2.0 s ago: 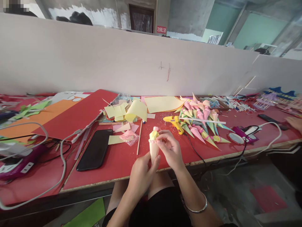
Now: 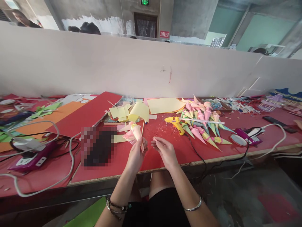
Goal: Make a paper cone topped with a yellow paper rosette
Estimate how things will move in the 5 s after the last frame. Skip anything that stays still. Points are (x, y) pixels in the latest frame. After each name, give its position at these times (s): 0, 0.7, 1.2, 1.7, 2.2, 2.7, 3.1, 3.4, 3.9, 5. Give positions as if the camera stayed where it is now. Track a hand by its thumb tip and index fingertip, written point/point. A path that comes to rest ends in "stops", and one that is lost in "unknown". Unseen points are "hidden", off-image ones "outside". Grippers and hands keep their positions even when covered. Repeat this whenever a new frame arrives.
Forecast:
pink paper cone with yellow topping: (138, 134) (143, 136) (145, 138) (150, 140) (151, 140) (152, 140) (152, 141) (153, 142) (152, 140) (149, 144)
left hand: (143, 136)/(143, 145) (148, 142)/(149, 151) (152, 144)/(151, 153) (155, 147)/(153, 155) (156, 147)/(152, 156) (156, 148)/(152, 156) (158, 149)/(154, 157) (157, 149)/(154, 157) (155, 148)/(154, 157) (147, 142)/(151, 138)
right hand: (157, 141)/(154, 139) (159, 137)/(157, 139) (158, 137)/(157, 139) (160, 135)/(159, 136) (157, 136)/(155, 137) (156, 136)/(156, 134) (156, 136)/(157, 130) (156, 136)/(156, 129) (155, 137)/(153, 130) (149, 150)/(145, 148)

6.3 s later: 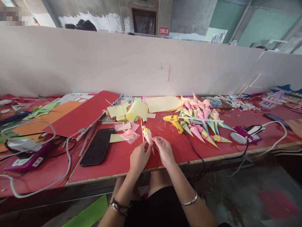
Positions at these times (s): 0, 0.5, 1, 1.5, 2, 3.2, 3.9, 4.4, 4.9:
pink paper cone with yellow topping: (148, 137) (149, 137) (150, 139) (151, 140) (151, 140) (152, 140) (155, 141) (153, 139) (153, 139)
left hand: (152, 144)/(150, 150) (152, 145)/(150, 151) (154, 148)/(151, 153) (154, 149)/(150, 154) (155, 149)/(150, 154) (154, 149)/(152, 154) (140, 140)/(146, 142) (141, 140)/(147, 137) (149, 145)/(150, 150)
right hand: (155, 139)/(153, 139) (157, 137)/(156, 137) (160, 135)/(158, 133) (157, 136)/(155, 135) (155, 138)/(153, 137) (153, 141)/(156, 131) (153, 144)/(158, 134) (146, 151)/(142, 148) (149, 148)/(145, 146)

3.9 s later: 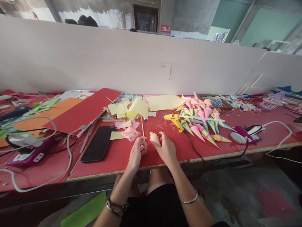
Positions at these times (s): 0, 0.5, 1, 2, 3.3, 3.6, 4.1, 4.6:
pink paper cone with yellow topping: (155, 139) (154, 137) (154, 137) (155, 141) (147, 138) (148, 139) (153, 139) (154, 140)
left hand: (141, 138)/(147, 139) (142, 137)/(148, 135) (150, 142)/(151, 148) (155, 146)/(154, 152) (152, 142)/(153, 144) (153, 143)/(152, 149) (157, 145)/(157, 150) (158, 147)/(158, 153)
right hand: (154, 142)/(159, 132) (146, 148)/(143, 145) (150, 146)/(146, 143) (158, 136)/(157, 136) (161, 138)/(159, 135) (163, 136)/(161, 135) (161, 135)/(160, 133) (158, 136)/(155, 135)

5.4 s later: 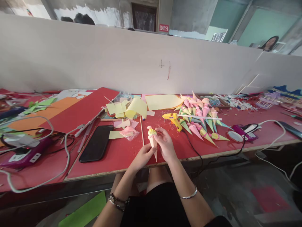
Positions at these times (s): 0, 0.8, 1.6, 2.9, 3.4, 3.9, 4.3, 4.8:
pink paper cone with yellow topping: (153, 139) (153, 138) (153, 136) (153, 136) (153, 137) (145, 132) (148, 130) (147, 130)
left hand: (158, 147)/(159, 151) (158, 145)/(160, 147) (148, 140)/(148, 132) (143, 142)/(146, 142) (153, 144)/(153, 149) (151, 140)/(151, 143) stops
right hand: (155, 135)/(156, 130) (155, 136)/(155, 131) (149, 145)/(147, 139) (163, 134)/(161, 134) (158, 133)/(156, 134) (153, 135)/(150, 135) (151, 138)/(147, 138) (156, 136)/(153, 133)

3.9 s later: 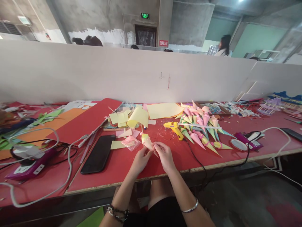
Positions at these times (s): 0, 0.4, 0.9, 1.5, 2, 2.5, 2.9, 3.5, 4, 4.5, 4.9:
left hand: (153, 150)/(154, 153) (151, 148)/(152, 151) (151, 149)/(152, 151) (151, 150)/(152, 151) (152, 150)/(152, 153) (152, 151)/(152, 154) (153, 152)/(152, 156) (154, 154)/(152, 158) (155, 155)/(152, 159) stops
right hand: (155, 145)/(152, 145) (153, 147)/(149, 147) (158, 145)/(155, 142) (160, 144)/(157, 143) (160, 144)/(158, 142) (163, 143)/(159, 144) (162, 141)/(159, 139) (155, 142)/(153, 140) (155, 142)/(157, 136) stops

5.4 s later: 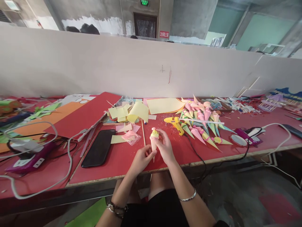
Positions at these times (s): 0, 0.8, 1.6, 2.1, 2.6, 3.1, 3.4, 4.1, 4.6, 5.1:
left hand: (156, 150)/(154, 153) (148, 144)/(149, 143) (147, 144)/(149, 147) (149, 145)/(149, 151) (149, 146)/(151, 145) (145, 145)/(147, 145) (143, 144)/(146, 147) (146, 147)/(148, 148) (145, 144)/(149, 147) (150, 147)/(146, 155)
right hand: (155, 137)/(156, 131) (152, 140)/(152, 135) (148, 147)/(145, 143) (149, 146)/(146, 146) (160, 137)/(157, 137) (156, 140)/(155, 140) stops

